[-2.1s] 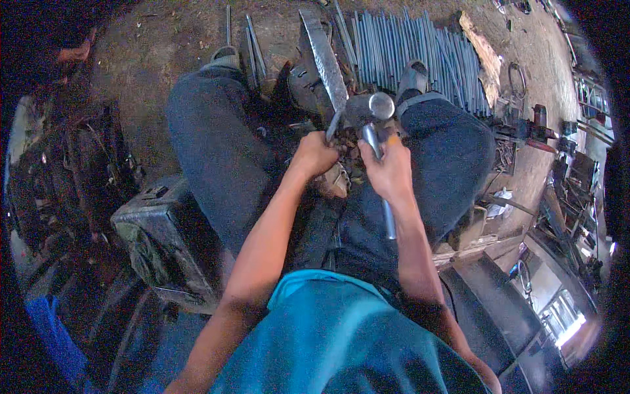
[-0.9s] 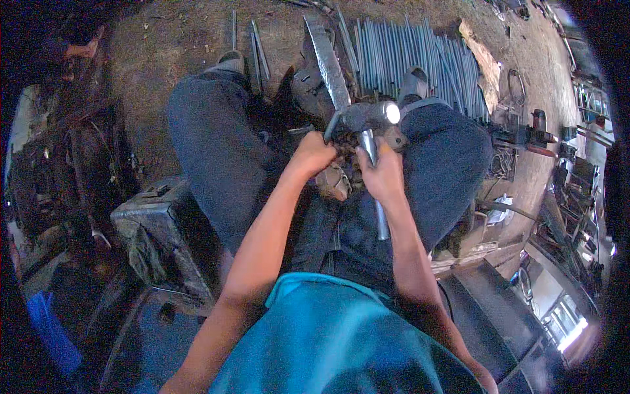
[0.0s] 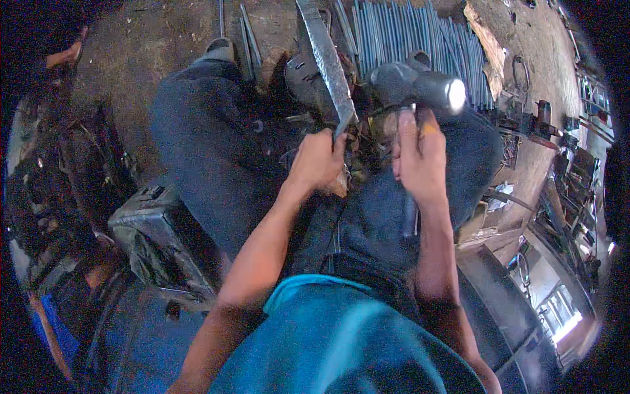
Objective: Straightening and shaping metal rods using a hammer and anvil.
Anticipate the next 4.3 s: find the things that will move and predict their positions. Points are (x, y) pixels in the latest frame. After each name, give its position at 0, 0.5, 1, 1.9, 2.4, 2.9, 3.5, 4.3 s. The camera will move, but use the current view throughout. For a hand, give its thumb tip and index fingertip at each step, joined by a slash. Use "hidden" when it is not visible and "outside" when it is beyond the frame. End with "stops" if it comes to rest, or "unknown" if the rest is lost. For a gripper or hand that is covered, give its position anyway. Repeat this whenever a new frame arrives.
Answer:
ball-peen hammer with steel handle: (413, 116) (405, 107) (381, 108) (396, 137) (429, 128) (464, 102) (448, 113) (385, 98)
left hand: (346, 135)/(331, 145) (343, 131)/(340, 147) (340, 126)/(342, 144) (338, 122)/(341, 145) (333, 121)/(336, 142) (339, 122)/(339, 142) (336, 121)/(338, 144) (337, 115)/(339, 139)
right hand: (401, 119)/(400, 124) (397, 107)/(396, 118) (373, 108)/(376, 108) (380, 130)/(385, 138) (398, 128)/(397, 134) (461, 107)/(437, 108) (418, 119)/(408, 139) (367, 97)/(377, 104)

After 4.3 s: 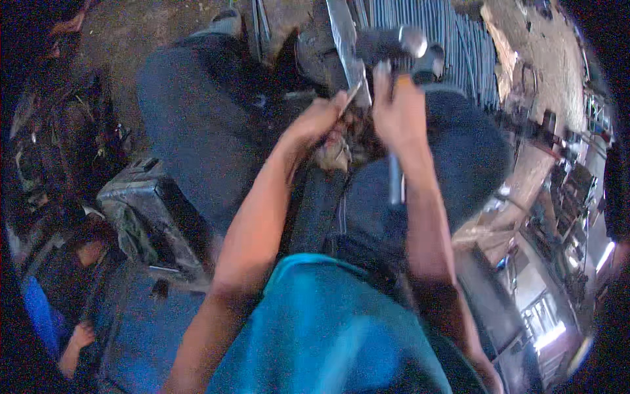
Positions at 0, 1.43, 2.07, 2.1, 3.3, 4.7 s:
ball-peen hammer with steel handle: (396, 79) (482, 94) (425, 107) (395, 114) (388, 106) (453, 103)
left hand: (341, 94)/(341, 119) (345, 125)/(333, 122) (341, 128)/(334, 122) (344, 129)/(338, 123) (344, 123)/(336, 122) (336, 111)/(324, 121)
right hand: (377, 76)/(385, 85) (472, 80)/(450, 100) (411, 95)/(417, 100) (390, 102)/(399, 104) (384, 100)/(394, 107) (451, 90)/(442, 109)

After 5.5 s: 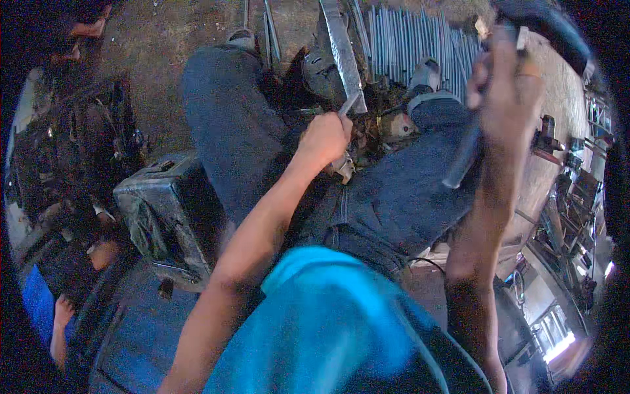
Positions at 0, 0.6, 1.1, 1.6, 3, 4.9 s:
ball-peen hammer with steel handle: (505, 54) (438, 70) (382, 113) (485, 88) (394, 110) (387, 112)
right hand: (492, 39)/(480, 59) (435, 64)/(431, 89) (377, 103)/(384, 113) (451, 80)/(448, 87) (391, 106)/(396, 112) (396, 106)/(395, 108)

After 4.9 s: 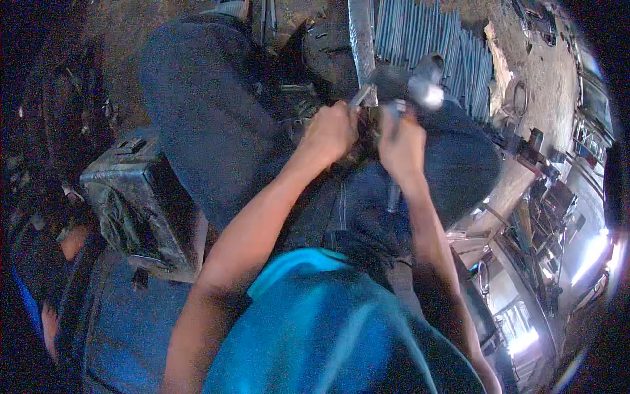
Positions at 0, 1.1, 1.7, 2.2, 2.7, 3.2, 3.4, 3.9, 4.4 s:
ball-peen hammer with steel handle: (400, 113) (565, 159) (575, 160) (478, 58) (415, 81) (410, 117) (416, 102) (443, 127) (424, 111)
left hand: (355, 111)/(343, 120) (351, 104)/(335, 117) (351, 104)/(340, 124) (348, 98)/(344, 123) (350, 100)/(349, 125) (354, 108)/(341, 130) (354, 102)/(341, 122) (349, 94)/(345, 117) (344, 92)/(343, 113)
right hand: (412, 110)/(408, 111) (571, 142)/(538, 130) (589, 133)/(560, 132) (475, 54)/(466, 75) (408, 80)/(409, 97) (418, 118)/(417, 122) (418, 94)/(413, 107) (426, 130)/(428, 129) (420, 108)/(414, 117)

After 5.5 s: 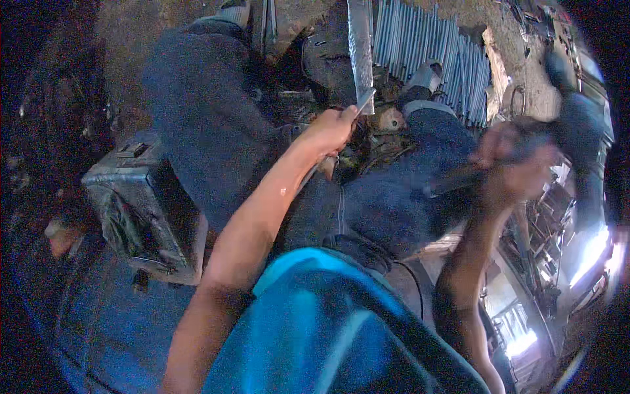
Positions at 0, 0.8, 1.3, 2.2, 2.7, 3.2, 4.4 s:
ball-peen hammer with steel handle: (537, 146) (406, 119) (396, 117) (383, 73) (376, 68) (447, 63) (447, 63)
gray metal rod: (355, 111) (347, 99) (385, 104) (395, 198) (401, 170) (499, 135) (470, 34)
left hand: (355, 110)/(354, 134) (342, 103)/(337, 129) (392, 108)/(366, 158) (397, 220)/(370, 233) (401, 183)/(381, 197) (505, 145)/(467, 165) (475, 33)/(458, 39)
right hand: (507, 121)/(500, 133) (412, 119)/(410, 122) (374, 119)/(388, 114) (364, 70)/(376, 66) (350, 78)/(367, 65) (424, 42)/(426, 47) (535, 30)/outside

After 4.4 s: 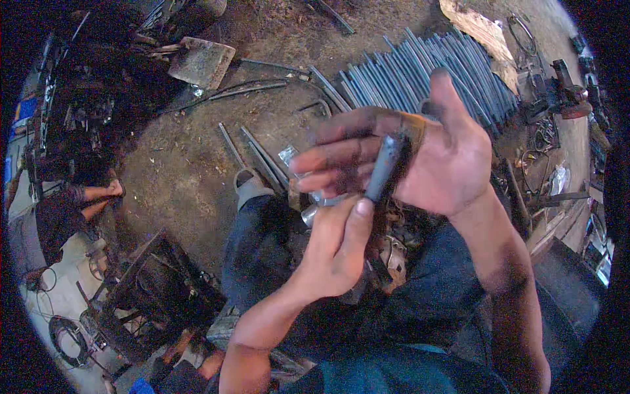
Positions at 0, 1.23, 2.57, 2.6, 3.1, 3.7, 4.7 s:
gray metal rod: (374, 192) (389, 195) (360, 206) (360, 206) (346, 205) (346, 219) (280, 159)
left hand: (368, 210)/(370, 204) (378, 189)/(391, 212) (372, 182)/(371, 186) (372, 182)/(370, 186) (360, 189)/(351, 186) (362, 207)/(349, 187) (186, 163)/(200, 163)
right hand: (444, 64)/(319, 126) (448, 57)/(336, 93) (408, 64)/(339, 91) (407, 64)/(339, 92) (390, 65)/(318, 99) (369, 66)/(302, 107) (370, 78)/(340, 136)

